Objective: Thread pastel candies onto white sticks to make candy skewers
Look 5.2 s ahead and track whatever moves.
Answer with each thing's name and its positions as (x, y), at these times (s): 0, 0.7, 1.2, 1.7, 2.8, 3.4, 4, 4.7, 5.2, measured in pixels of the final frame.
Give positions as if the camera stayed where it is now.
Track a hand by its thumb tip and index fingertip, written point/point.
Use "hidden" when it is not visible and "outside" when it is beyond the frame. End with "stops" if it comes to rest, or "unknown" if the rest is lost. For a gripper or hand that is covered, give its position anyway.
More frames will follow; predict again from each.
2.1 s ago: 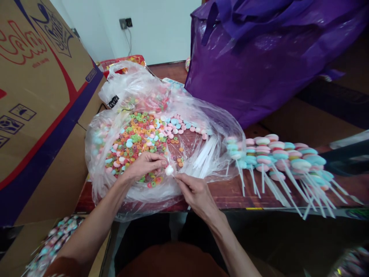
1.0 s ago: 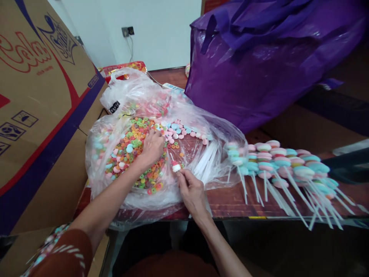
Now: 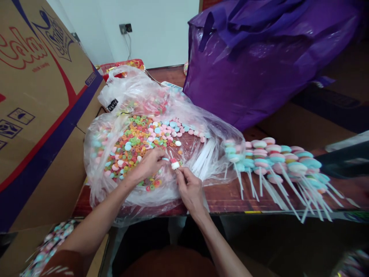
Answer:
blue and white round candy: (165, 159) (164, 159) (158, 149) (162, 151) (175, 158) (174, 159) (171, 156) stops
left hand: (166, 161)/(167, 164) (162, 163)/(168, 161) (162, 151)/(160, 147) (163, 154)/(163, 148) (163, 147)/(164, 149) (165, 144)/(166, 145) (170, 151)/(166, 147) (171, 148)/(167, 148) (172, 151)/(167, 148)

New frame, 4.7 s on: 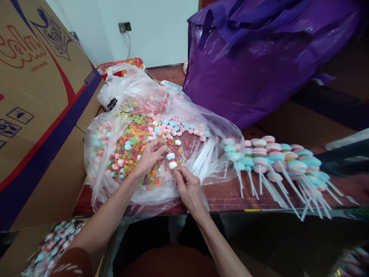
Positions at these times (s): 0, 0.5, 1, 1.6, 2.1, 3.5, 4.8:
small gummy ring: (168, 149) (167, 152) (172, 156) (172, 153) stops
left hand: (170, 147)/(166, 147) (172, 150)/(167, 147) (173, 150)/(171, 150) (156, 129)/(160, 128) (156, 127)/(160, 126) (170, 145)/(166, 140) (171, 147)/(170, 143)

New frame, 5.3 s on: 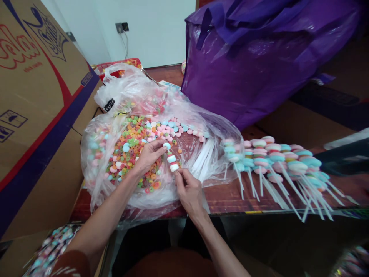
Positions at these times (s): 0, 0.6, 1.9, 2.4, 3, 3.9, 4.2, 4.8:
white stick with white and blue candies: (174, 166) (173, 166) (180, 168) (174, 165) (177, 166) (244, 161) stops
blue and white round candy: (171, 158) (171, 159) (179, 164) (172, 158) (174, 160) hidden hidden hidden
blue and white round candy: (167, 145) (167, 148) (179, 159) (171, 151) (172, 153) hidden hidden hidden
left hand: (169, 148)/(169, 145) (170, 149)/(170, 146) (177, 159)/(181, 156) (170, 151)/(170, 146) (169, 151)/(169, 148) (173, 156)/(173, 151) (173, 158)/(176, 156) (171, 134)/(175, 136)
right hand: (178, 173)/(175, 178) (177, 173)/(175, 179) (183, 172)/(180, 178) (179, 174)/(174, 172) (190, 183)/(184, 189) (260, 178)/(253, 177) (213, 168)/(207, 168) (209, 157)/(209, 160)

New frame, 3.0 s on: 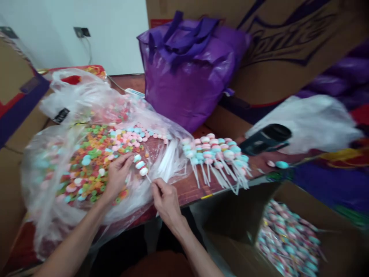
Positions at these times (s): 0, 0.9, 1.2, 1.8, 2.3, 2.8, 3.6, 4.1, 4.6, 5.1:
white stick with white and blue candies: (144, 171) (196, 157) stops
white stick for pink candies: hidden hidden hidden (180, 180) (174, 180) (167, 180) (150, 167) (148, 169) (146, 170) (148, 166)
pink and white round candy: hidden hidden hidden hidden hidden (150, 140) (143, 157) (143, 160) (144, 163) (147, 163)
left hand: (135, 157)/(136, 154) (139, 161)/(140, 156) (141, 163)/(144, 161) (138, 140)/(143, 141) (143, 137)/(145, 135) (151, 142)/(153, 140) (147, 159)/(146, 154) (145, 163)/(146, 158) (143, 166)/(146, 161) (139, 156)/(144, 154)
right hand: (155, 184)/(151, 191) (206, 168)/(203, 169) (174, 166)/(171, 167) (172, 157)/(173, 160) unknown

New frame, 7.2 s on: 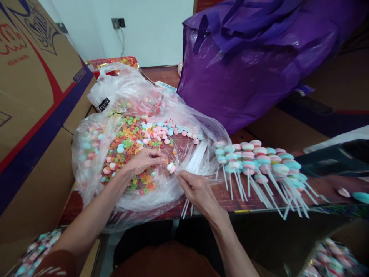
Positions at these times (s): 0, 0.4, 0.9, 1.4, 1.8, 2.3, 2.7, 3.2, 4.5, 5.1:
white stick for pink candies: (174, 171) (172, 169) (174, 166) (177, 164) (177, 165) (177, 164) (178, 165) (177, 165) (175, 165) (180, 167)
pink and white round candy: (171, 168) (169, 166) (173, 164) (177, 163) (176, 163) (177, 164) (177, 163) (178, 163) (175, 164) (180, 165)
pink and white round candy: hidden hidden hidden hidden (169, 148) (169, 151) (170, 152) (172, 153) (173, 152) (178, 160)
orange gummy ring: (166, 162) (165, 162) (171, 160) (176, 159) (175, 159) (175, 159) (176, 159) (176, 159) (174, 159) hidden
left hand: (167, 162)/(167, 161) (169, 160)/(167, 161) (176, 156)/(172, 165) (167, 140)/(169, 141) (167, 148)/(168, 149) (164, 143)/(169, 140) (167, 149)/(172, 151) (170, 154)/(174, 154) (170, 153)/(176, 151) (176, 161)/(181, 160)
right hand: (179, 177)/(178, 185) (177, 175)/(173, 181) (174, 167)/(173, 174) (177, 168)/(176, 174) (176, 168)/(175, 173) (177, 168)/(175, 173) (177, 168)/(175, 173) (177, 168)/(176, 174) (177, 169)/(176, 178) (180, 168)/(178, 177)

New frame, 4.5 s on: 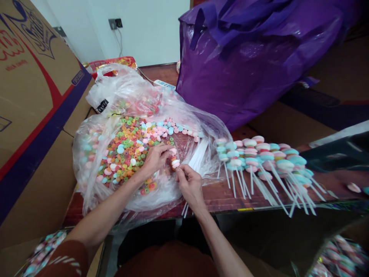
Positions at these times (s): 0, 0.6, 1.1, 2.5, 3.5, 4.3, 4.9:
pink and white round candy: (173, 152) (179, 159) (176, 155) (168, 153) (177, 159) (174, 154) (175, 154)
small gummy ring: hidden hidden hidden (164, 144) (175, 155) (172, 150) (173, 149)
left hand: (170, 152)/(176, 150) (177, 160)/(182, 159) (165, 144)/(167, 147) (167, 145)/(168, 144) (177, 156)/(181, 156) (166, 139)/(167, 141) (166, 138)/(170, 140)
right hand: (177, 168)/(177, 177) (181, 167)/(179, 176) (180, 167)/(176, 172) (176, 169)/(171, 166) (180, 168)/(176, 172) stops

